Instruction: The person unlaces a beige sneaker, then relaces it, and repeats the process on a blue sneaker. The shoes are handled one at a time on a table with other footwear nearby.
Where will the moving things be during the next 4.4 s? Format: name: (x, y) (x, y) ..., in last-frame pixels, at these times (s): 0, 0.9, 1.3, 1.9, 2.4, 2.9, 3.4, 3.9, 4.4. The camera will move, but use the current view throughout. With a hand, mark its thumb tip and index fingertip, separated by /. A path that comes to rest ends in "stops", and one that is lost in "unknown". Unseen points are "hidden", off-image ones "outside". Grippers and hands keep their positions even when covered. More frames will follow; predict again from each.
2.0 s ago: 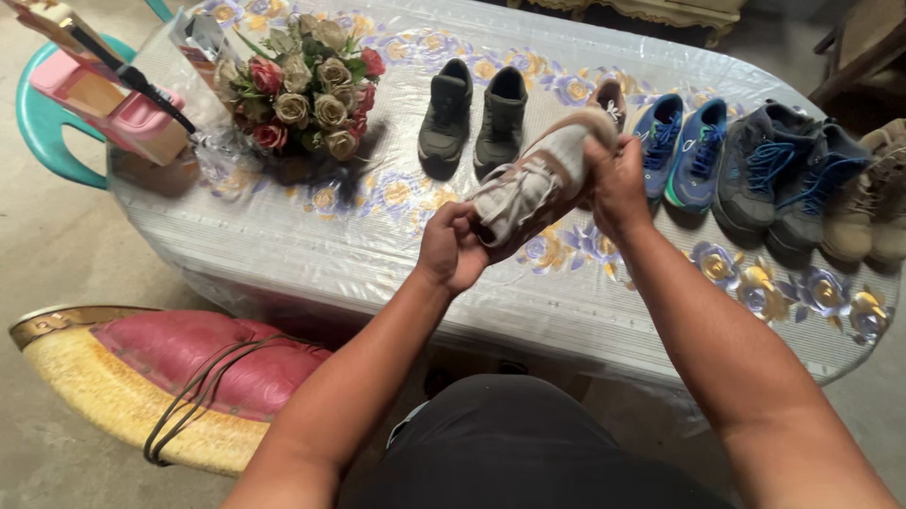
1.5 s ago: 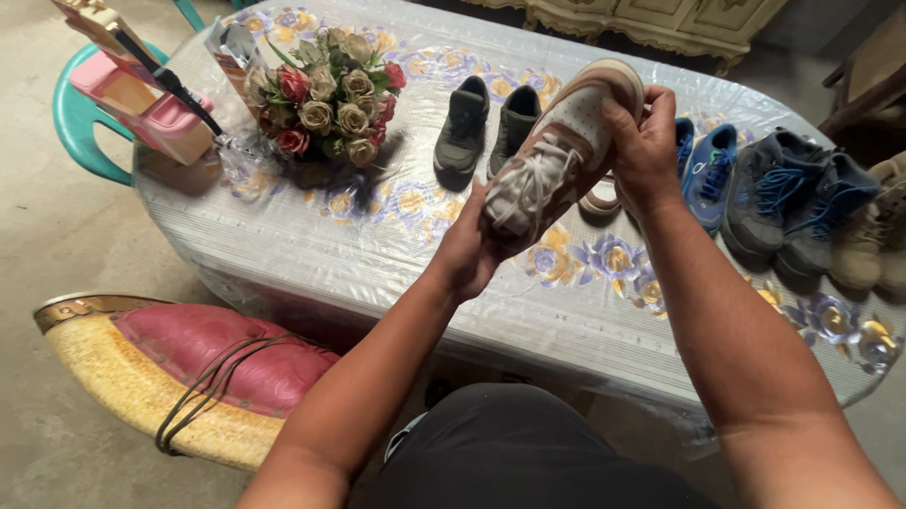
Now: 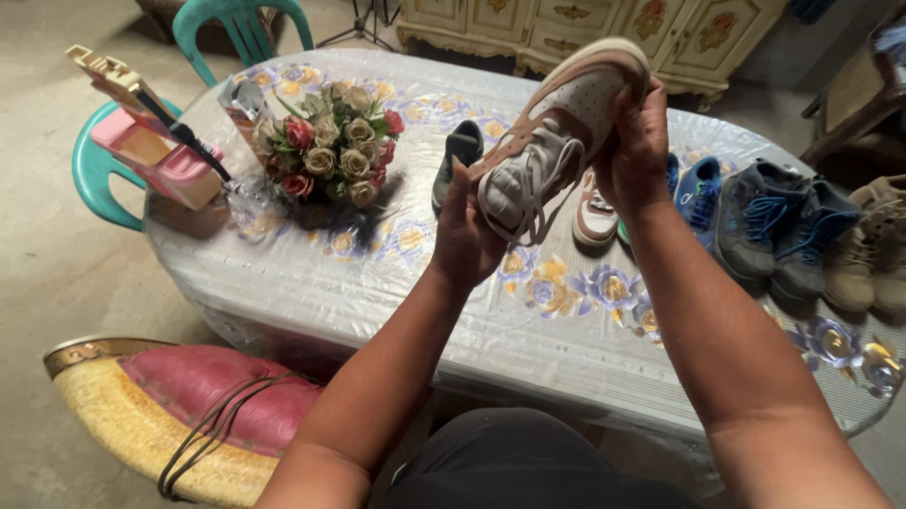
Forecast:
beige and white sneaker: (559, 139) (508, 101) (509, 92) (511, 100) (481, 122) (469, 135) (465, 144) (455, 157) (416, 184)
white shoelace: (535, 177) (495, 194) (500, 156) (508, 167) (501, 183) (493, 177) (495, 180) (493, 184) (449, 220)
left hand: (457, 165)/(521, 151) (415, 147)/(493, 135) (416, 132)/(500, 117) (475, 139)/(501, 121) (470, 136)/(490, 137) (453, 139)/(474, 143) (459, 145)/(473, 146) (429, 147)/(448, 155) (425, 184)/(431, 184)
right hand: (629, 98)/(623, 76) (493, 292)/(510, 279) (538, 169)/(553, 169) (522, 122)/(546, 112) (506, 140)/(532, 133) (497, 138)/(526, 139) (499, 161)/(531, 156) (526, 200)/(539, 172) (454, 182)/(458, 189)

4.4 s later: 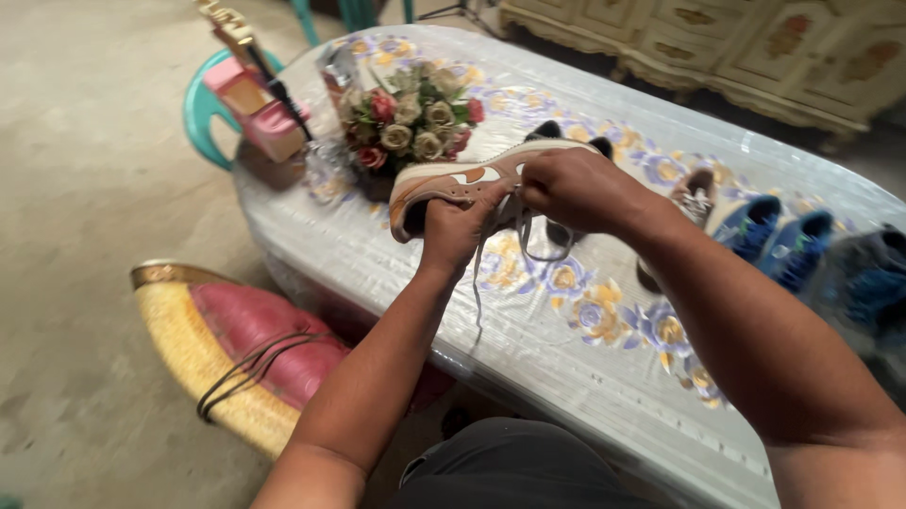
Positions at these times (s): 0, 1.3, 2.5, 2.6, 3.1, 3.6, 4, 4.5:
beige and white sneaker: (488, 187) (512, 225) (512, 209) (512, 207) (534, 220) (527, 191) (508, 181) (492, 182)
white shoelace: (512, 229) (542, 240) (551, 237) (558, 230) (566, 217) (528, 233) (514, 247) (511, 236)
left hand: (497, 189)/(504, 189) (520, 219)/(520, 231) (528, 191)/(531, 195) (525, 189)/(530, 191) (506, 197)/(518, 204) (504, 172)/(525, 180) (507, 180)/(516, 180) (489, 168)/(502, 177)
right hand: (527, 192)/(530, 199) (569, 201)/(567, 212) (559, 189)/(566, 189) (564, 181)/(567, 179) (699, 75)/(686, 86) (565, 199)/(567, 190) (541, 188)/(559, 183) (548, 191)/(569, 188)

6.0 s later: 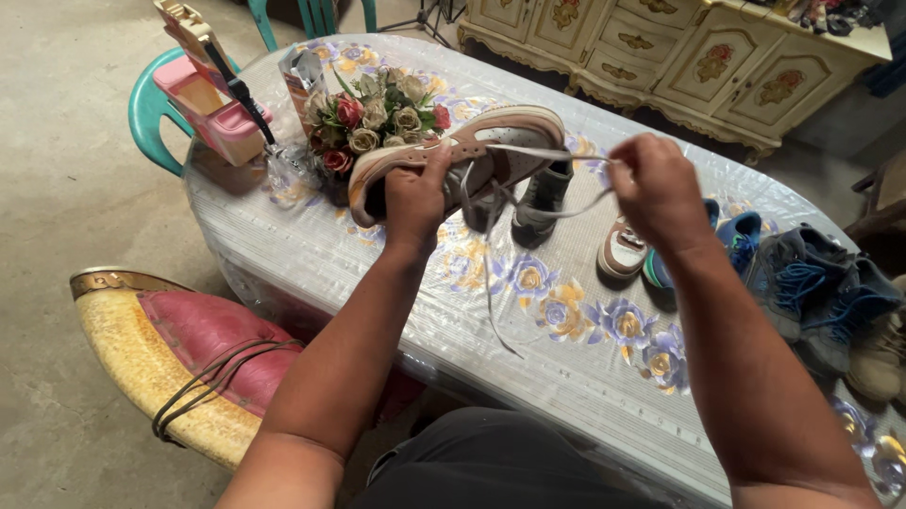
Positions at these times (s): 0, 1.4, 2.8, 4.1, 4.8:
beige and white sneaker: (460, 163) (470, 174) (486, 142) (475, 140) (445, 144)
white shoelace: (531, 191) (512, 224) (506, 246) (494, 175) (514, 231)
left hand: (439, 143)/(448, 163) (472, 150)/(480, 174) (444, 140)/(453, 137) (427, 132)/(444, 131) (403, 140)/(424, 142)
right hand: (607, 160)/(614, 157) (523, 161)/(525, 143) (518, 175)/(520, 169) (504, 166)/(504, 167) (497, 184)/(534, 173)

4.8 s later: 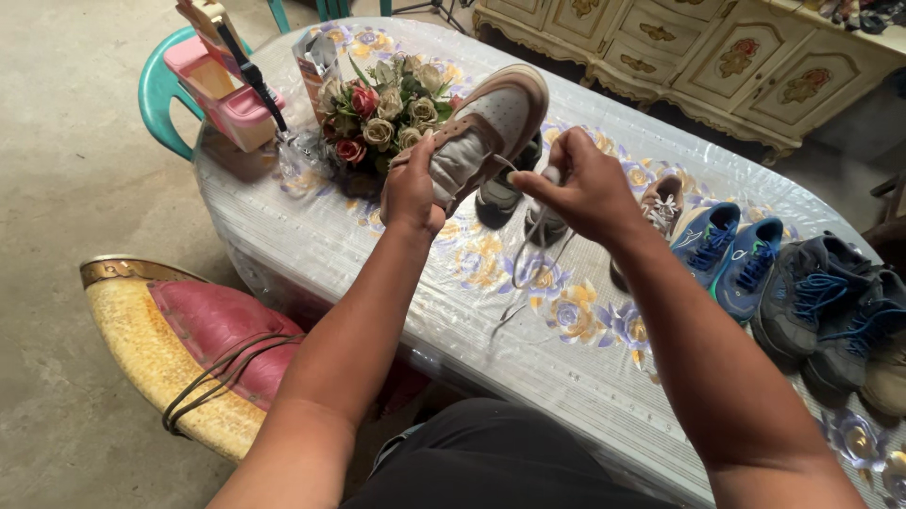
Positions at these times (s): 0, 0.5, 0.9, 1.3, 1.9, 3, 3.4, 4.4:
beige and white sneaker: (467, 141) (484, 145) (467, 155) (452, 178) (534, 222) (572, 242) (593, 231) (598, 223)
white shoelace: (535, 233) (513, 254) (546, 236) (644, 238) (583, 351) (549, 357) (565, 352) (574, 280)
left hand: (425, 136)/(445, 139) (444, 132)/(455, 138) (433, 140)/(443, 153) (443, 151)/(450, 157) (587, 208)/(569, 209) (644, 216)/(639, 200) (665, 202)/(661, 178) (468, 172)/(475, 195)
right hand: (520, 184)/(558, 174) (526, 173)/(529, 175) (559, 164)/(565, 177) (616, 200)/(651, 217) (588, 292)/(589, 296) (588, 269)/(570, 279) (587, 273)/(581, 278) (677, 315)/(661, 320)

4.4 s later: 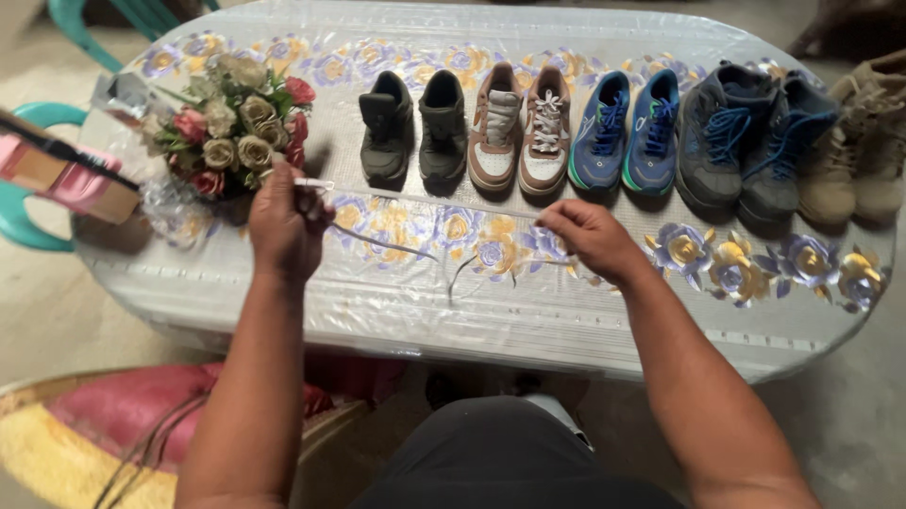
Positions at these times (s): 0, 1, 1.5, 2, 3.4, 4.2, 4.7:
white shoelace: (432, 226) (278, 455) (97, 460) (145, 439) (176, 430) stops
left hand: (276, 165)/(295, 184) outside outside outside outside (395, 264)/(392, 261) (526, 206)/(519, 204)
right hand: (544, 219)/(536, 228) (261, 447)/(252, 443) (58, 502)/(22, 506) (112, 426)/(103, 425) (175, 436)/(168, 407) (425, 246)/(419, 226) (562, 162)/(560, 146)

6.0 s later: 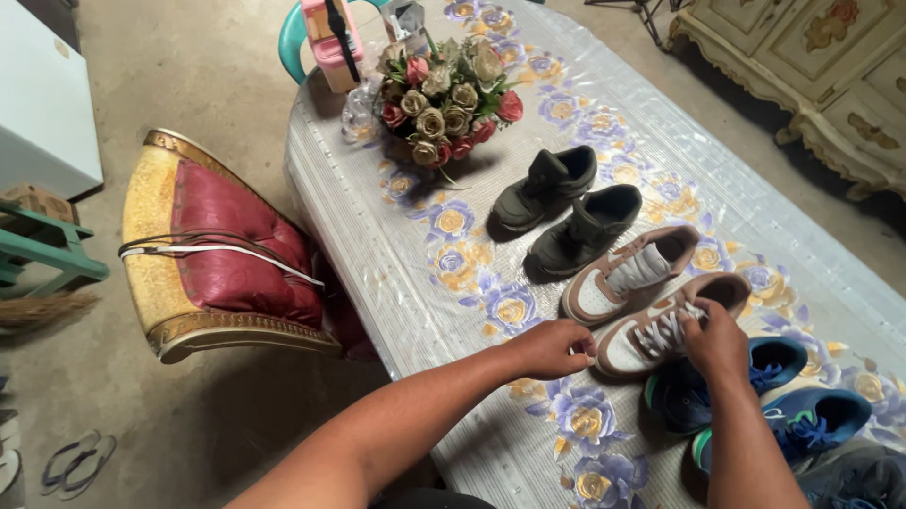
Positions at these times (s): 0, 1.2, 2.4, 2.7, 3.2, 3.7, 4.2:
beige and white sneaker: (668, 328) (463, 315) outside outside outside outside outside
left hand: (587, 362)/(589, 353) (424, 324)/(450, 305) (465, 482)/(483, 471) outside outside outside outside
right hand: (682, 315)/(697, 301) (400, 293)/(421, 251) outside outside outside outside outside

